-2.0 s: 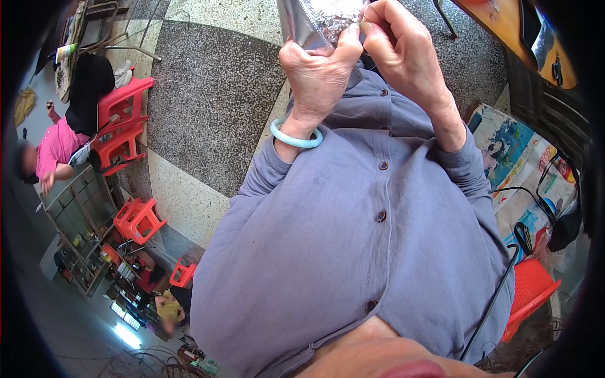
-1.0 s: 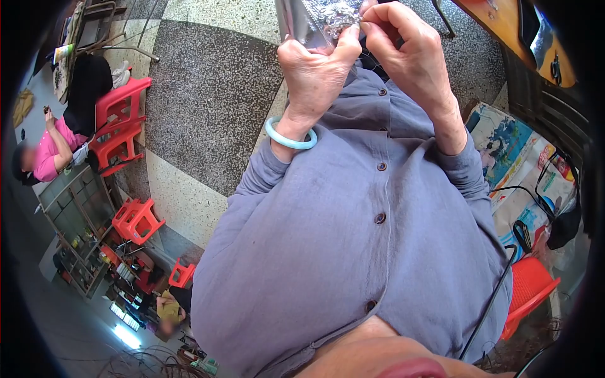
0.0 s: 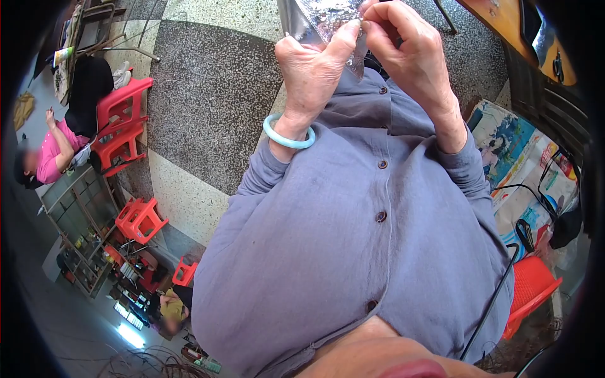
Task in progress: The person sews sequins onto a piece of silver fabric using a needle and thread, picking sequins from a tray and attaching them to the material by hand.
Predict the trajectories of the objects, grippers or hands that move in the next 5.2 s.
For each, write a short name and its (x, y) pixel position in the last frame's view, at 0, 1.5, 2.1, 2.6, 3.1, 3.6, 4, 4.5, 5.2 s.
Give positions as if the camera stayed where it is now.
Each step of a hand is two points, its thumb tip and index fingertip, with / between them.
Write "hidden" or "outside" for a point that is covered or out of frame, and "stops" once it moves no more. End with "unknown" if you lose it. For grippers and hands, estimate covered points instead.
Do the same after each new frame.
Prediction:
silver sequined fabric piece: (326, 17) (321, 20) (333, 22) (330, 22) (324, 20) (331, 20) (329, 19) (320, 19) (271, 43)
sewing needle with thread: (361, 20) (363, 22) (366, 26) (362, 28) (363, 27) (367, 27) (363, 26) (367, 28) (533, 121)
left hand: (353, 24)/(350, 28) (348, 27)/(349, 32) (358, 32)/(356, 46) (355, 35)/(352, 32) (351, 29)/(351, 22) (358, 34)/(358, 32) (355, 34)/(350, 44) (347, 29)/(347, 24) (255, 33)/(262, 21)
right hand: (369, 23)/(373, 18) (372, 27)/(376, 22) (375, 25)/(379, 23) (366, 30)/(370, 34) (372, 28)/(374, 25) (376, 26)/(380, 24) (370, 28)/(375, 25) (378, 33)/(375, 27) (527, 119)/(524, 119)

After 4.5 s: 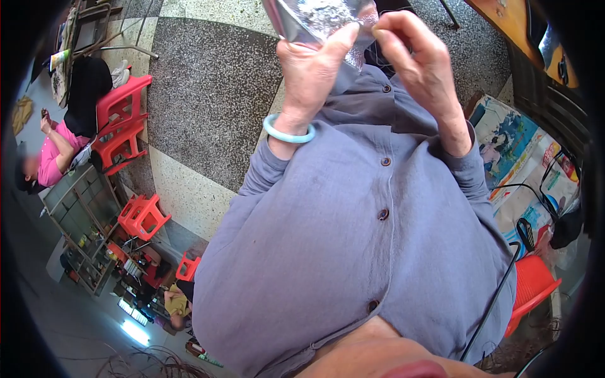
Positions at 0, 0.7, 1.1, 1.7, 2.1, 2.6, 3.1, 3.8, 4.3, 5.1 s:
silver sequined fabric piece: (322, 19) (271, 44) (289, 44) (364, 33) (363, 30) (368, 35) (371, 37) (358, 22) (296, 6) (134, 54)
sewing needle with thread: (372, 27) (536, 119) (530, 109) (404, 9) (402, 9) (404, 11) (407, 12) (425, 25) (415, 9) outside
left hand: (350, 29)/(350, 23) (255, 34)/(261, 21) (278, 35)/(285, 23) (367, 23)/(371, 13) (364, 20)/(369, 11) (366, 19)/(378, 15) (368, 19)/(381, 20) (372, 29)/(373, 20) (308, 11)/(305, 0) (107, 79)/(120, 50)
right hand: (383, 33)/(380, 27) (530, 118)/(528, 118) (530, 110)/(529, 108) (402, 26)/(392, 16) (400, 28)/(388, 17) (402, 31)/(389, 18) (397, 32)/(387, 18) (425, 26)/(425, 10) (454, 6)/outside outside

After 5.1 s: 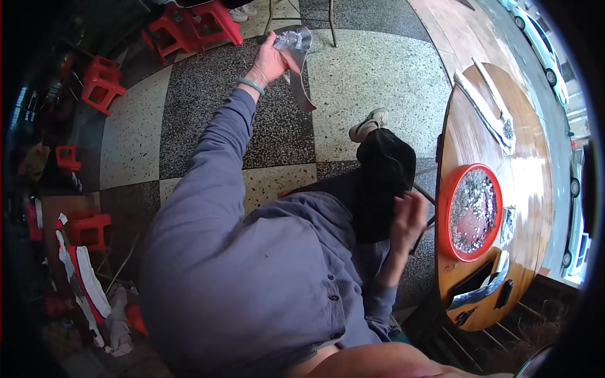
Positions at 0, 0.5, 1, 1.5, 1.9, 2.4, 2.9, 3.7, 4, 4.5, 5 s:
silver sequined fabric piece: (295, 49) (324, 55) (359, 61) (437, 118) (461, 149) (456, 143) (457, 143) (313, 92) (277, 83) (319, 131) (352, 174)
sewing needle with thread: (397, 196) (381, 173) (388, 181) (391, 184) (398, 189) (399, 185) (406, 190) (392, 194) (387, 189) (388, 177) (396, 194)
left hand: (271, 29)/(298, 34) (290, 28)/(332, 38) (341, 37)/(365, 49) (443, 96)/(447, 102) (468, 144)/(470, 143) (464, 138)/(465, 138) (460, 134)/(460, 137) (302, 44)/(314, 47) (270, 46)/(283, 46) (315, 113)/(314, 125) (356, 166)/(358, 168)
right hand: (408, 198)/(408, 195) (384, 178)/(385, 175) (390, 187)/(393, 185) (392, 189)/(396, 188) (398, 195)/(401, 192) (400, 189)/(400, 187) (406, 194)/(403, 192) (401, 189)/(400, 186) (394, 184)/(393, 181) (390, 180)/(390, 178) (402, 191)/(401, 189)

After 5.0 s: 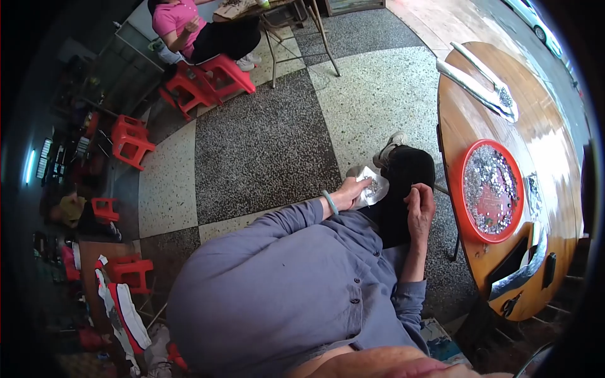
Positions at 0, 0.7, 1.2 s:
silver sequined fabric piece: (370, 187) (290, 68) (281, 72)
left hand: (371, 179)/(374, 180) (284, 66)/(291, 65) (257, 61)/(276, 56)

